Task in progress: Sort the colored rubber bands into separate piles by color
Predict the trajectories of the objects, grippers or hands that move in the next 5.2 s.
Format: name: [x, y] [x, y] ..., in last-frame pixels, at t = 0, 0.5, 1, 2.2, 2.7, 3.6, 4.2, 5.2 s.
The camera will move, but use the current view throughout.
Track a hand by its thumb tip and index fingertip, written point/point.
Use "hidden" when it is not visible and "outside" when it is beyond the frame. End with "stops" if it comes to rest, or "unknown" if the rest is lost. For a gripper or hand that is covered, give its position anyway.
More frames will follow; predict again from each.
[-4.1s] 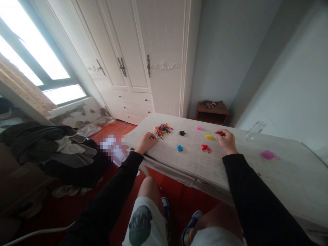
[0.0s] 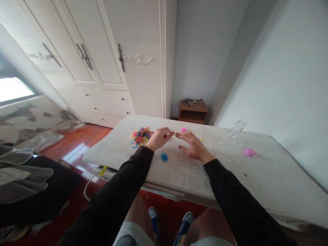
blue rubber band: [174, 133] [175, 134] [176, 135] [177, 136] [174, 134] [172, 134] [172, 135] [178, 140]
yellow rubber band: hidden hidden [177, 136] [188, 136] [198, 135] [206, 134] [200, 139] hidden
left hand: [174, 134]/[176, 135] [175, 135]/[176, 135] [175, 136]/[176, 137] [174, 137]/[175, 138] [172, 135]/[172, 136] [170, 135]/[171, 136] [170, 135]/[171, 136] [176, 140]/[175, 140]
right hand: [180, 146]/[174, 136] [180, 145]/[174, 137] [182, 143]/[176, 138] [188, 136]/[187, 138] [198, 136]/[197, 136] [207, 136]/[205, 136] [201, 139]/[200, 139] [180, 142]/[179, 140]

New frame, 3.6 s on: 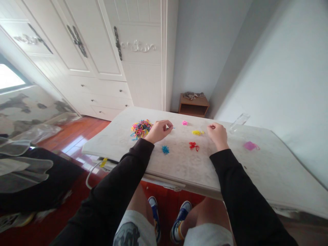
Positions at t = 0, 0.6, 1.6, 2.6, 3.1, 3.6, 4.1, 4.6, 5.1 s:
blue rubber band: [173, 127] [174, 128] [179, 132] [180, 131] [180, 132] [181, 130] [173, 132] [165, 148] hidden
yellow rubber band: [208, 128] [200, 132] hidden hidden hidden hidden hidden hidden hidden
left hand: [171, 128]/[172, 129] [171, 128]/[172, 129] [178, 133]/[176, 133] [178, 133]/[177, 131] [178, 133]/[176, 134] [176, 131]/[175, 132] [169, 133]/[169, 135] [162, 148]/[163, 150] [146, 137]/[146, 134]
right hand: [208, 129]/[206, 129] [202, 132]/[201, 133] [181, 135]/[180, 133] [182, 132]/[182, 135] [183, 132]/[183, 135] [186, 129]/[185, 131] [187, 129]/[187, 133] [189, 131]/[189, 135] [189, 132]/[190, 136]

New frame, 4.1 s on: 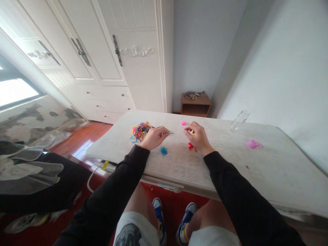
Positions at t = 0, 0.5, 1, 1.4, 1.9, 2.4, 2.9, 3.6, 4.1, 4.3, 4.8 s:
blue rubber band: [171, 133] [163, 149] hidden hidden hidden hidden hidden hidden hidden hidden hidden
left hand: [167, 134]/[167, 136] [161, 150]/[162, 151] [145, 139]/[145, 136] [142, 140]/[144, 138] [141, 140]/[141, 136] [143, 139]/[141, 138] [140, 136]/[139, 137] [139, 136]/[138, 136] [139, 137]/[137, 136] [139, 136]/[137, 135] [142, 136]/[142, 136]
right hand: [185, 130]/[185, 133] [187, 131]/[187, 135] [187, 132]/[188, 136] [187, 133]/[188, 137] stops

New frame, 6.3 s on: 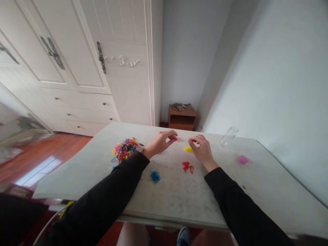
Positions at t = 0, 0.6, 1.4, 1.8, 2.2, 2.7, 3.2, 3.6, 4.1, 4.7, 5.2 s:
yellow rubber band: [178, 139] [179, 142] [180, 140] [179, 143] [179, 143] [185, 139] [191, 139] [191, 145] hidden hidden hidden
pink rubber band: [179, 139] [178, 141] [176, 140] [177, 143] [176, 143] [172, 138] [172, 138] [172, 137] [174, 140] [178, 144] [179, 143]
left hand: [176, 140]/[177, 138] [178, 144]/[179, 142] [175, 143]/[178, 141] [178, 143]/[178, 144] [177, 143]/[177, 145] [172, 139]/[172, 142] [171, 139]/[172, 141] [170, 139]/[172, 140] [173, 141]/[173, 140] [176, 145]/[178, 142] [177, 144]/[177, 145]
right hand: [189, 140]/[189, 144] [180, 144]/[179, 145] [182, 141]/[182, 144] [181, 142]/[181, 145] [181, 142]/[182, 146] [189, 137]/[189, 141] [192, 139]/[192, 142] [194, 144]/[194, 147] [188, 141]/[188, 145] [178, 146]/[178, 146] [180, 143]/[180, 145]

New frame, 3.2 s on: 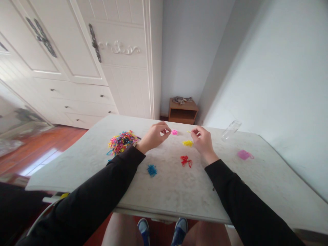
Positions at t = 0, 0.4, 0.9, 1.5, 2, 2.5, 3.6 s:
pink rubber band: [171, 131] [171, 131] [173, 134] [177, 138] [178, 137] stops
left hand: [169, 132]/[171, 134] [168, 132]/[171, 134] [172, 134]/[172, 134] [175, 139]/[177, 135] [176, 138]/[176, 138] [171, 137]/[174, 139] [174, 136]/[174, 138]
right hand: [192, 133]/[192, 135] [193, 138]/[194, 141] [187, 135]/[188, 139] [177, 140]/[177, 140] [179, 137]/[179, 139] [179, 137]/[181, 141] [177, 139]/[176, 140]

